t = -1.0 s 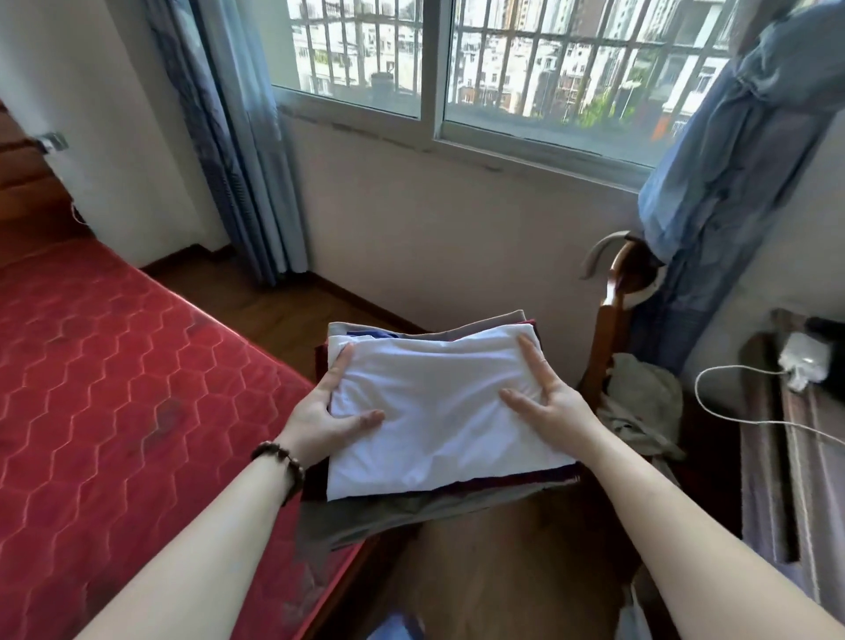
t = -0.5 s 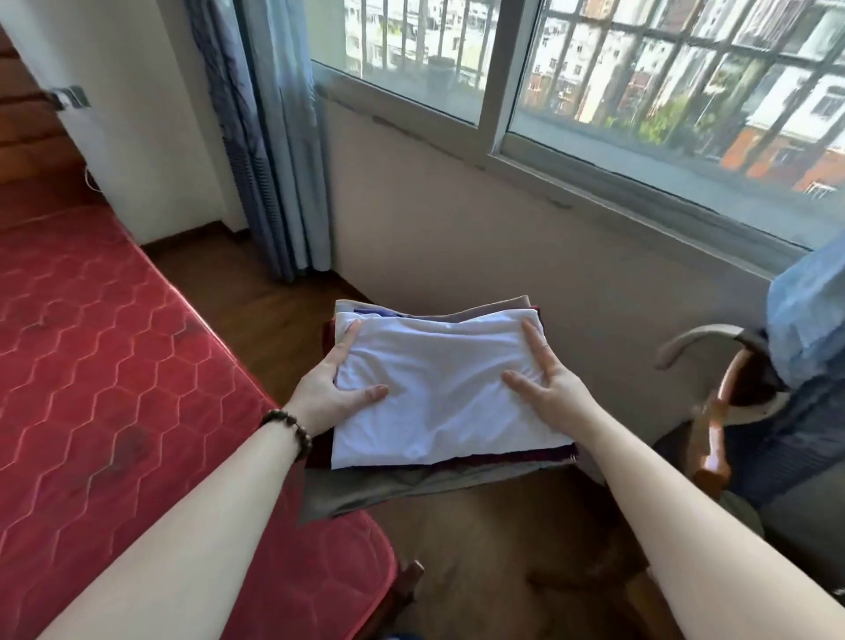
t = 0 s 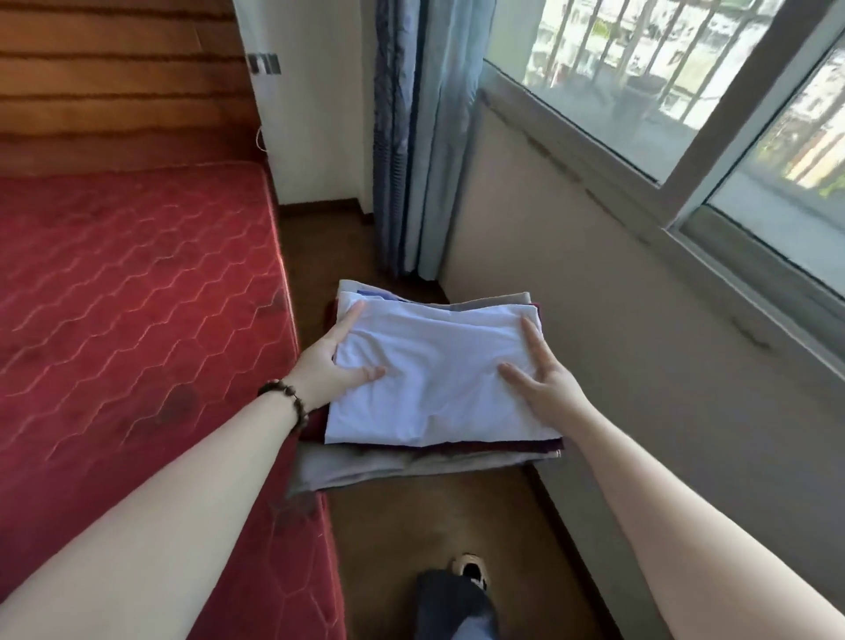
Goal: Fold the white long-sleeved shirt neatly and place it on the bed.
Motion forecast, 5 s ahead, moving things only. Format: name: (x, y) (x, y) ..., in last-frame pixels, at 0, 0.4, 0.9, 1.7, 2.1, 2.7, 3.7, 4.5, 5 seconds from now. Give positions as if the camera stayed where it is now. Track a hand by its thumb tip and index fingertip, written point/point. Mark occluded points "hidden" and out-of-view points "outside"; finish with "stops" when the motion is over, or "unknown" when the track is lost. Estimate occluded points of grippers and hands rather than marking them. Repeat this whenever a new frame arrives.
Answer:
stack of folded clothes with white shirt on top: (438, 380) (464, 287) (424, 246) (314, 131) (288, 100) (243, 107) (211, 156) (203, 155) (203, 155)
left hand: (389, 367)/(365, 298) (426, 284)/(384, 238) (391, 246)/(352, 208) (286, 134)/(257, 111) (263, 104)/(235, 84) (224, 109)/(200, 94) (189, 154)/(176, 145) (193, 157)/(189, 149) (184, 151)/(169, 141)
right hand: (497, 359)/(524, 308) (497, 262)/(510, 220) (450, 226)/(454, 191) (335, 115)/(338, 89) (304, 86)/(307, 63) (257, 94)/(258, 84) (231, 149)/(232, 141) (199, 161)/(198, 154) (206, 150)/(210, 148)

